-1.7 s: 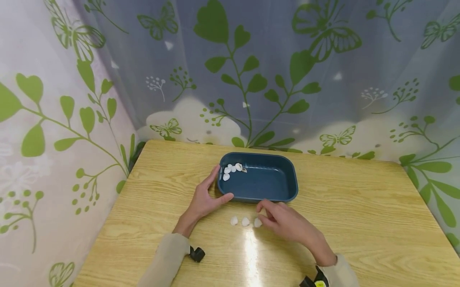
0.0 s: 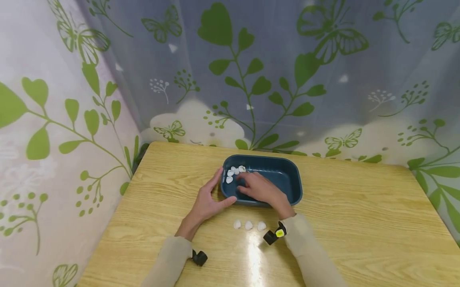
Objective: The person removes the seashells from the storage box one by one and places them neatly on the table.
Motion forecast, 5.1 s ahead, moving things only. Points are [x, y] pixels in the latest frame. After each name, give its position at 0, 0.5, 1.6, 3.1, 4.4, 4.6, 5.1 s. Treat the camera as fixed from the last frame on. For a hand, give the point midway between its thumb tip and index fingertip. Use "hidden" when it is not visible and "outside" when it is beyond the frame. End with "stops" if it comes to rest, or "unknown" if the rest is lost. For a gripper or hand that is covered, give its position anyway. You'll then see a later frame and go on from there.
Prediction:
white seashell: [229, 180] [229, 180] [229, 187] [233, 186] [233, 190] [234, 190] [241, 189]

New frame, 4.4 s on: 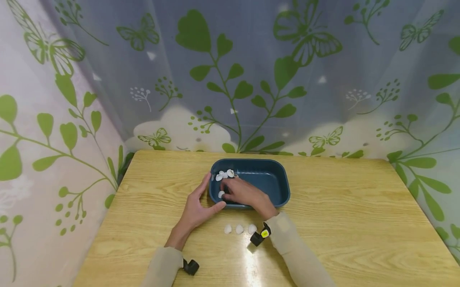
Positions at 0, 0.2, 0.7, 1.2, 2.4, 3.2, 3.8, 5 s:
white seashell: [221, 194] [222, 194] [229, 192] [241, 193] [258, 207] [261, 226] [262, 229] [261, 229]
right hand: [222, 191] [223, 191] [230, 190] [241, 191] [258, 205] [261, 222] [260, 225] [252, 205]

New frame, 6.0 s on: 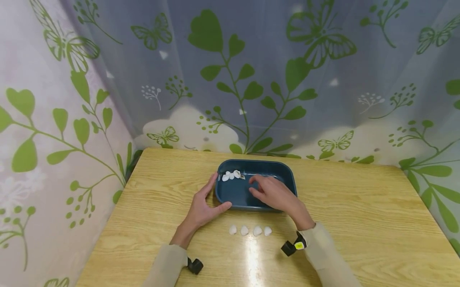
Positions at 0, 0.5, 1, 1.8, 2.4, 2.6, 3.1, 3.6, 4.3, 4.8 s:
white seashell: [236, 174] [236, 174] [236, 174] [236, 174] [236, 173] [236, 175] [237, 179] [240, 177] [238, 182] [240, 193]
right hand: [249, 185] [245, 178] [243, 177] [240, 177] [236, 175] [236, 176] [237, 177] [239, 174] [238, 181] [241, 191]

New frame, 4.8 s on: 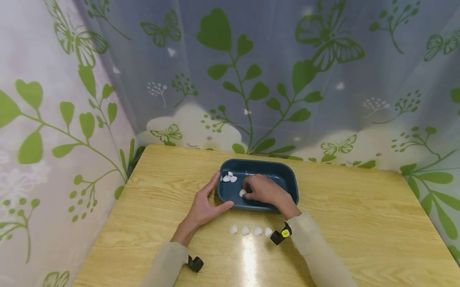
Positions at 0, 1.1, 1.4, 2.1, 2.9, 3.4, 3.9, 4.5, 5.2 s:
white seashell: [242, 193] [248, 195] [250, 193] [251, 198] [242, 228] [235, 240] [233, 246] stops
right hand: [243, 191] [247, 194] [250, 192] [250, 196] [243, 225] [236, 236] [234, 241] [235, 242] [235, 234]

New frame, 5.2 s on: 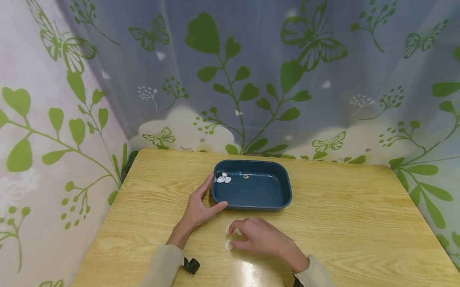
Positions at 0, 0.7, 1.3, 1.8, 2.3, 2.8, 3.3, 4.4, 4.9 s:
white seashell: [227, 179] [227, 179] [227, 179] [227, 179] [227, 179] [227, 181] [229, 184] [234, 188] [235, 190]
right hand: [230, 234] [252, 195] [248, 189] [236, 183] [231, 178] [228, 178] [230, 181] [233, 185] [235, 187]

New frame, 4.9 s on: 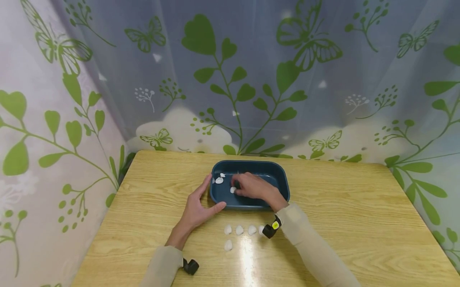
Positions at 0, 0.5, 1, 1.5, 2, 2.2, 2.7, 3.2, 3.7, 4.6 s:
white seashell: [233, 190] [234, 191] [235, 192] [237, 194] [241, 201] [241, 206] [242, 217] [241, 234] [240, 243] [240, 245]
right hand: [234, 187] [234, 188] [236, 189] [238, 191] [241, 200] [241, 204] [242, 214] [241, 229] [241, 237] [240, 232]

